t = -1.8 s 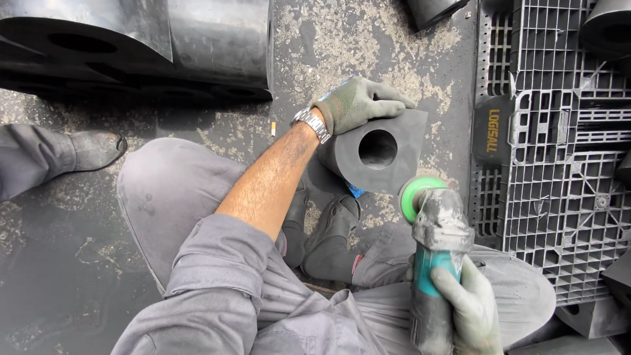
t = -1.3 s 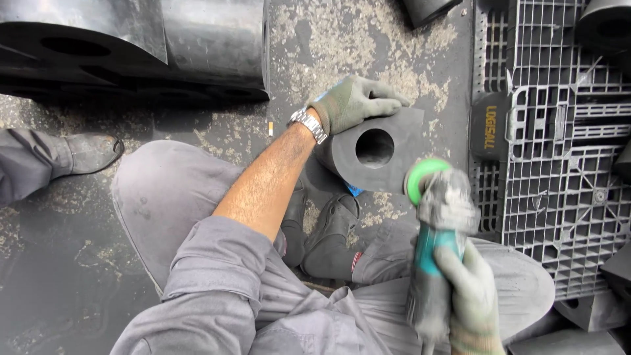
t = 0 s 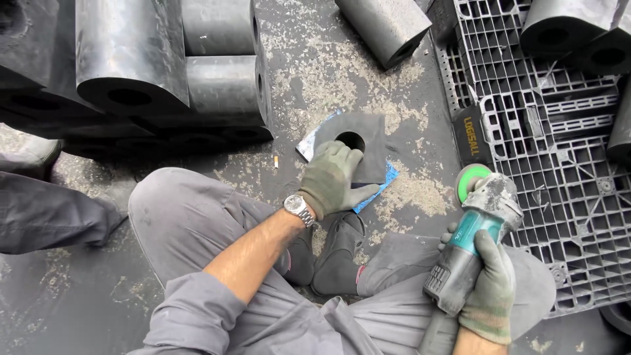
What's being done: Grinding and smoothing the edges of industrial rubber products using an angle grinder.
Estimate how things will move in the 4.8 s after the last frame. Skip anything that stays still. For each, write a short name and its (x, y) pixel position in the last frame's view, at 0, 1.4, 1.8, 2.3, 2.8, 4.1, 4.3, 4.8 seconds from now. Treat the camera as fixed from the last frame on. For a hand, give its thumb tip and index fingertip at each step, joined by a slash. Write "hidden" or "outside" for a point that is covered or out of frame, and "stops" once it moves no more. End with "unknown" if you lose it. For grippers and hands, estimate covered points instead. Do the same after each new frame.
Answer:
teal angle grinder with green disc: (475, 235) (311, 172) (293, 159) (326, 160) (322, 158) (384, 163) (367, 162) (461, 176)
black D-shaped rubber block with bore: (350, 153) (353, 171) (351, 169) (349, 163) (346, 162) (334, 160) (335, 160) (345, 155)
left hand: (376, 190)/(356, 160) (305, 179)/(295, 167) (280, 169)/(295, 171) (312, 175)/(293, 168) (312, 174)/(293, 165) (311, 169)/(289, 162) (310, 169)/(288, 161) (319, 157)/(293, 142)
right hand: (485, 233)/(465, 223) (303, 170)/(307, 170) (283, 155)/(289, 156) (321, 153)/(321, 160) (317, 152)/(318, 159) (383, 152)/(377, 160) (363, 153)/(361, 159) (479, 165)/(463, 166)

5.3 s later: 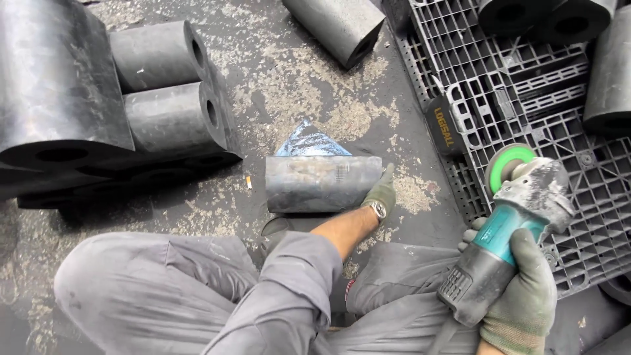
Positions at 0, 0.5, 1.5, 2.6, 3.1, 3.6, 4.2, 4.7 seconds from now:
teal angle grinder with green disc: (507, 232) (487, 229) (460, 234) (446, 235) (453, 228) (458, 231) (473, 223) (474, 226)
black D-shaped rubber block with bore: (323, 183) (283, 192) (236, 170) (363, 156) (333, 155) (337, 171) (342, 166) (331, 161)
left hand: (382, 200)/(383, 188) (328, 236)/(323, 219) (275, 188)/(250, 184) (372, 201)/(351, 175) (384, 158)/(349, 167) (353, 184)/(339, 145) (369, 155)/(365, 115) (402, 194)/(397, 150)
right hand: (524, 233)/(494, 219) (497, 226)/(481, 212) (469, 230)/(453, 219) (450, 229)/(435, 216) (459, 222)/(442, 216) (462, 228)/(450, 220) (489, 217)/(458, 213) (489, 220)/(460, 211)

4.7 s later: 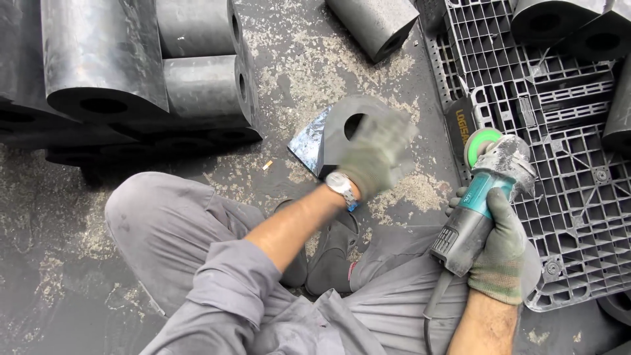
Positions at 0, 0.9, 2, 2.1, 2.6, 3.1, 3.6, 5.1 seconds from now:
teal angle grinder with green disc: (484, 199) (413, 228) (408, 216) (403, 216) (394, 216) (406, 221) (396, 221) (364, 212)
black D-shaped rubber block with bore: (355, 136) (346, 145) stops
left hand: (419, 167)/(416, 129) (403, 257)/(394, 272) (397, 241)/(393, 265) (397, 242)/(390, 265) (390, 241)/(391, 261) (398, 250)/(388, 271) (392, 249)/(389, 266) (365, 240)/(372, 252)
right hand: (498, 191)/(471, 187) (414, 220)/(405, 218) (406, 206)/(400, 210) (400, 208)/(394, 208) (390, 211)/(389, 212) (405, 214)/(400, 213) (395, 214)/(388, 213) (357, 208)/(358, 204)

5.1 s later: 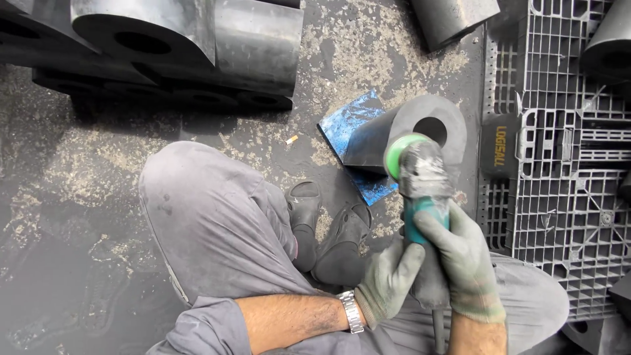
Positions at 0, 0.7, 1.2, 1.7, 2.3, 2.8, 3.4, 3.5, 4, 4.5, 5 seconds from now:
teal angle grinder with green disc: (425, 217) (441, 217) (474, 231) (472, 248) (450, 244) (452, 236) (439, 222) (461, 233) (477, 232) (473, 244) (449, 249)
black D-shaped rubber block with bore: (409, 135) (409, 135) (409, 135) (417, 139) (408, 147) stops
left hand: (424, 250)/(417, 258) (426, 242)/(415, 258) (446, 250)/(426, 261) (417, 125)/(399, 89) (427, 133)/(441, 107) (438, 108)/(433, 104) (435, 104)/(429, 101) stops
right hand: (423, 214)/(416, 206) (445, 209)/(431, 209) (487, 229)/(464, 219) (488, 233)/(461, 230) (457, 230)/(437, 228) (456, 219)/(437, 218) (444, 207)/(427, 206) (471, 215)/(445, 212) (490, 212)/(465, 212) (481, 230)/(458, 228) (450, 241)/(435, 234)

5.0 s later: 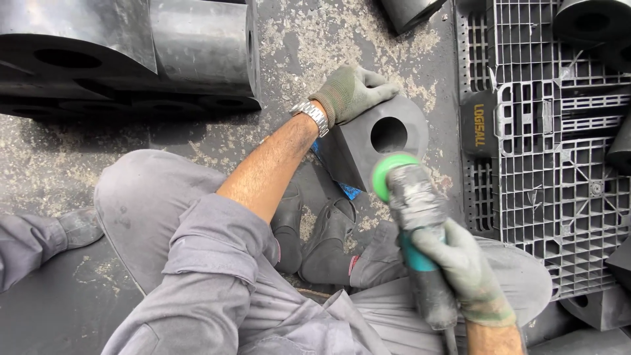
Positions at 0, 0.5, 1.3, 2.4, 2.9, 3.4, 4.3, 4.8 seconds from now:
teal angle grinder with green disc: (419, 241) (404, 227) (473, 226) (410, 243) (405, 239) (423, 233) (461, 248) (447, 238)
left hand: (392, 90)/(389, 88) (393, 90)/(387, 87) (366, 83)/(346, 71) (378, 136)/(412, 76) (399, 109)/(410, 81) (397, 101)/(407, 80) (383, 128)/(385, 93) (399, 114)/(398, 104)
right hand: (417, 233)/(407, 225) (404, 218)/(395, 210) (495, 208)/(464, 203) (407, 234)/(398, 225) (401, 233)/(393, 222) (424, 221)/(412, 222) (471, 248)/(447, 231) (450, 240)/(433, 223)

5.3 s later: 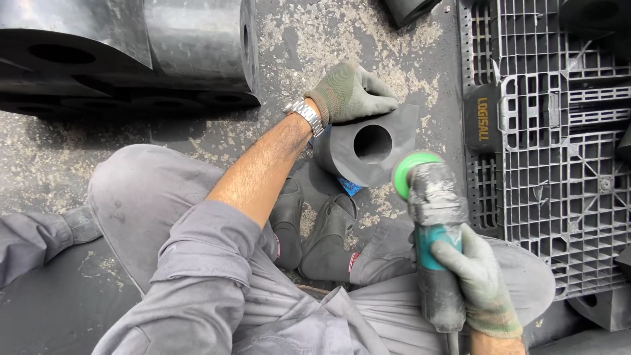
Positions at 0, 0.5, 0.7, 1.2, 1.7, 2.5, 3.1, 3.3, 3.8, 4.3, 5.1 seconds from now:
teal angle grinder with green disc: (437, 240) (431, 230) (431, 227) (442, 239) (420, 252) (381, 230) (390, 233) (407, 254) (448, 257) (415, 258) (385, 243)
left hand: (391, 107)/(390, 100) (393, 105)/(390, 99) (392, 103)/(387, 98) (392, 96)/(382, 97) (389, 94)/(383, 100) (388, 95)/(384, 101) (386, 96)/(384, 101) (386, 97)/(383, 102) (375, 72)/(366, 86) (367, 124)/(373, 55) (347, 68)/(376, 93)
right hand: (436, 242)/(425, 228) (429, 230)/(418, 216) (431, 224)/(418, 213) (442, 237)/(427, 223) (418, 256)/(409, 243) (376, 236)/(373, 220) (388, 235)/(378, 220) (408, 259)/(394, 246) (456, 260)/(436, 241) (418, 266)/(405, 245) (384, 247)/(375, 225)

